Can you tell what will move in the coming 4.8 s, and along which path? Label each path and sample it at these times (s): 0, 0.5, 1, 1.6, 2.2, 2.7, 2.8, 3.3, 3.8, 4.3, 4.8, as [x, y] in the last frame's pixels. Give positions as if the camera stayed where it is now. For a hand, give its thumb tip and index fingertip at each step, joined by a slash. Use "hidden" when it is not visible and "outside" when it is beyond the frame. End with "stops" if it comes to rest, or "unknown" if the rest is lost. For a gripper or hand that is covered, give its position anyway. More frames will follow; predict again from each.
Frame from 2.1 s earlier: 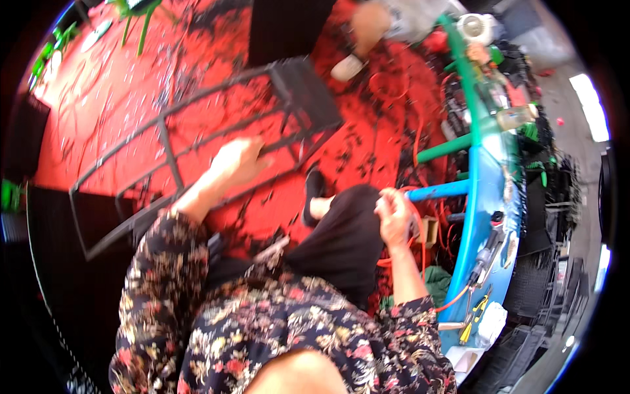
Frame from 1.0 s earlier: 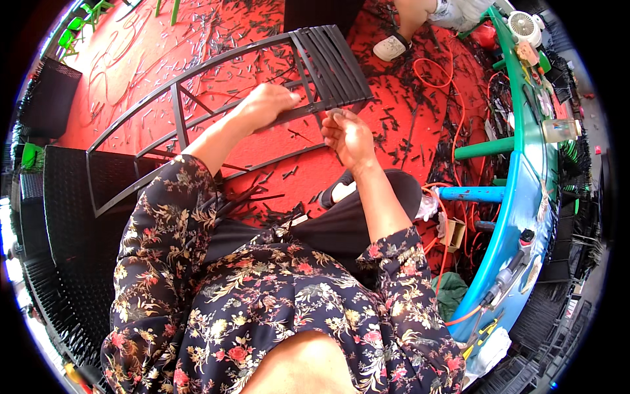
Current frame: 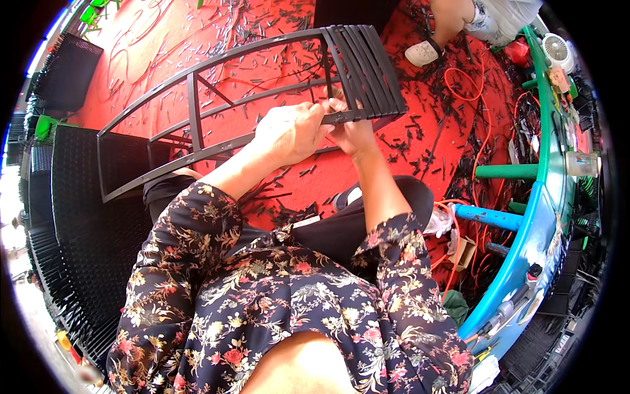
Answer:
dark metal chair frame, partly wrapped: [246, 98] [238, 100] [245, 108] [235, 95] [235, 105] [252, 99] [250, 95] [257, 98] [264, 106] [244, 98] [220, 83]
long dark plastic rattan strip: [338, 77] [343, 74] [366, 82] [334, 20] [285, 93] [282, 126] [279, 120] [285, 113] [274, 95] [244, 76] [244, 77]
left hand: [328, 128]/[317, 116] [334, 133]/[320, 124] [358, 149]/[341, 141] [340, 116]/[327, 107] [306, 159]/[309, 134] [279, 119]/[279, 111] [277, 116]/[274, 108] [279, 115]/[272, 107] [262, 96]/[253, 96] [235, 80]/[232, 79] [235, 84]/[234, 74]
right hand: [331, 103]/[330, 96] [393, 67]/[387, 64] [339, 30]/[337, 25] [358, 15]/[355, 4] [370, 170]/[370, 163] [405, 130]/[402, 124] [414, 115]/[412, 109] [447, 143]/[446, 137] [464, 240]/[464, 234] [489, 331]/[491, 330] [475, 324]/[487, 316]

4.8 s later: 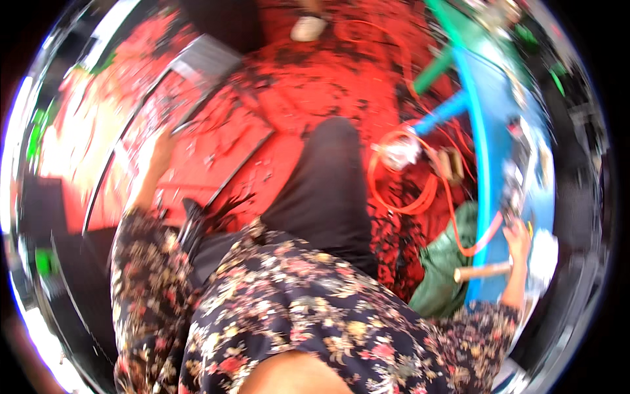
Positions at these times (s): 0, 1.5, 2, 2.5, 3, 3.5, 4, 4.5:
dark metal chair frame, partly wrapped: [162, 143] [190, 161] [182, 137] [189, 137] [189, 137] [189, 137] [171, 125] [172, 145]
long pointed steel shears: hidden [285, 56] [299, 91] [286, 165] [256, 210] [308, 164] [324, 155] [198, 133]
long dark plastic rattan strip: [179, 128] [184, 168] [197, 147] [266, 162] [292, 178] [259, 155] hidden hidden
left hand: [175, 138]/[171, 130] [241, 178]/[235, 171] [190, 143]/[185, 138] [263, 170]/[262, 166] [300, 186]/[305, 181] [266, 168]/[274, 170] [262, 159]/[256, 153] [263, 180]/[258, 180]
right hand: [506, 231]/[513, 217] [283, 71]/[289, 66] [297, 94]/[297, 102] [349, 95]/[342, 118] [319, 169]/[312, 154] [328, 159]/[329, 154] [325, 156]/[315, 156] [214, 135]/[203, 122]

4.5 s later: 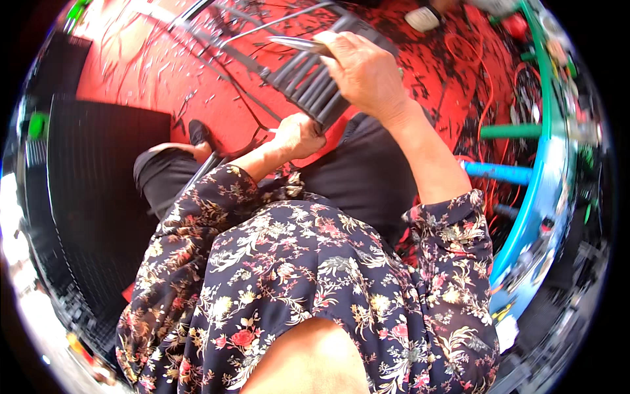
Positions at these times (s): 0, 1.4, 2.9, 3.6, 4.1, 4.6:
dark metal chair frame, partly wrapped: [256, 44] [283, 73] [281, 86] [284, 81] stops
long pointed steel shears: [315, 47] [398, 139] [387, 133] [415, 143] [412, 171] [396, 138]
left hand: [321, 133]/[315, 130] [356, 120]/[342, 139] [350, 130]/[333, 148] stops
right hand: [325, 60]/[324, 40] [416, 155]/[395, 132] [402, 139]/[399, 128] [423, 133]/[414, 125] [428, 189]/[414, 166] [430, 146]/[403, 136]

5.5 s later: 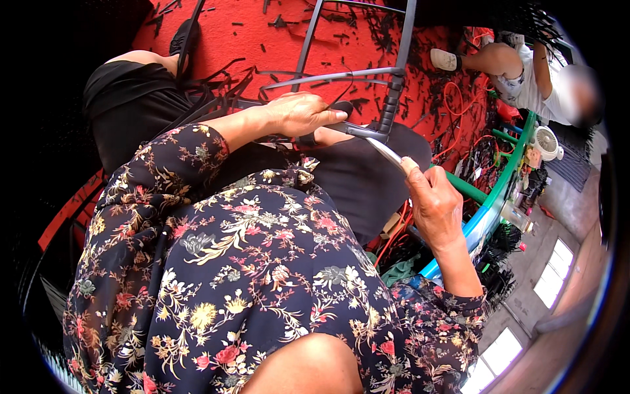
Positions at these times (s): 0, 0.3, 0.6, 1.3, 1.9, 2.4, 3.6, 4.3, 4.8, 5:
dark metal chair frame, partly wrapped: [330, 37] [328, 40] [325, 40] outside outside [328, 15] [315, 42] [312, 38] stops
long pointed steel shears: [396, 159] [385, 156] [371, 162] [371, 156] [370, 157] [358, 132] [378, 162] [363, 154] [367, 152] [359, 153]
left hand: [347, 117]/[310, 123] [343, 120]/[311, 128] [338, 119]/[307, 126] [323, 116]/[304, 122] [322, 114]/[302, 121] [325, 111]/[306, 123] [317, 105]/[291, 122] [308, 96]/[282, 114] [298, 95]/[275, 107] [297, 93]/[271, 107]
right hand: [419, 183]/[407, 162] [411, 175]/[395, 155] [381, 181]/[379, 164] [386, 177]/[383, 158] [388, 182]/[380, 159] [380, 160]/[373, 146] [404, 187]/[386, 168] [390, 176]/[372, 159] [396, 175]/[376, 155] [379, 176]/[367, 160]

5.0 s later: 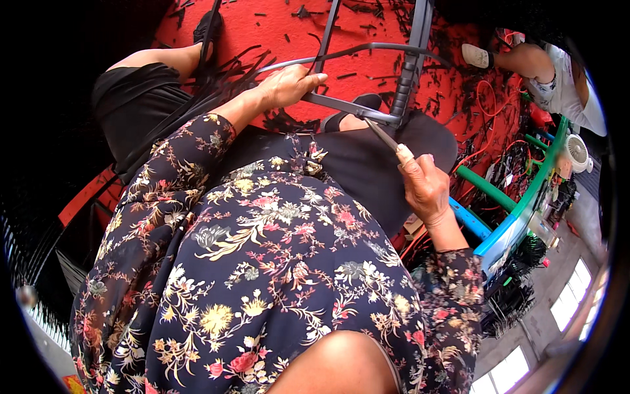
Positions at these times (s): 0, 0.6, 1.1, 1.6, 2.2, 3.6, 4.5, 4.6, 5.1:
long pointed steel shears: [391, 144] [395, 147] [386, 139] [389, 144] [399, 138] [415, 141] [410, 133] stops
right hand: [410, 170]/[398, 152] [422, 179]/[403, 151] [409, 170]/[397, 144] [398, 166]/[397, 145] [408, 160]/[405, 140] [438, 168]/[431, 141] [433, 154]/[422, 129] [436, 160]/[420, 136] [431, 164]/[420, 145]

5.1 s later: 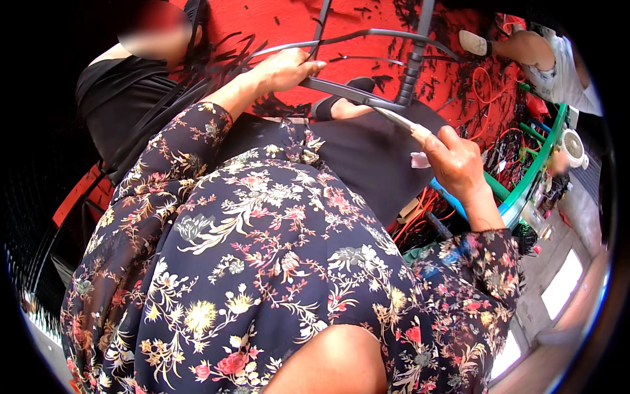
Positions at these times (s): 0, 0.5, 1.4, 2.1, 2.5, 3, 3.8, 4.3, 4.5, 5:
long pointed steel shears: [406, 123] [395, 127] [411, 140] [381, 124] [375, 119] [419, 154] [399, 122] [406, 121] stops
right hand: [425, 151]/[415, 133] [412, 150]/[405, 133] [426, 173]/[421, 145] [387, 149]/[383, 124] [383, 137]/[376, 112] [426, 186]/[428, 157] [436, 159]/[412, 129] [443, 154]/[417, 130] [445, 153]/[418, 132] [429, 156]/[415, 127]

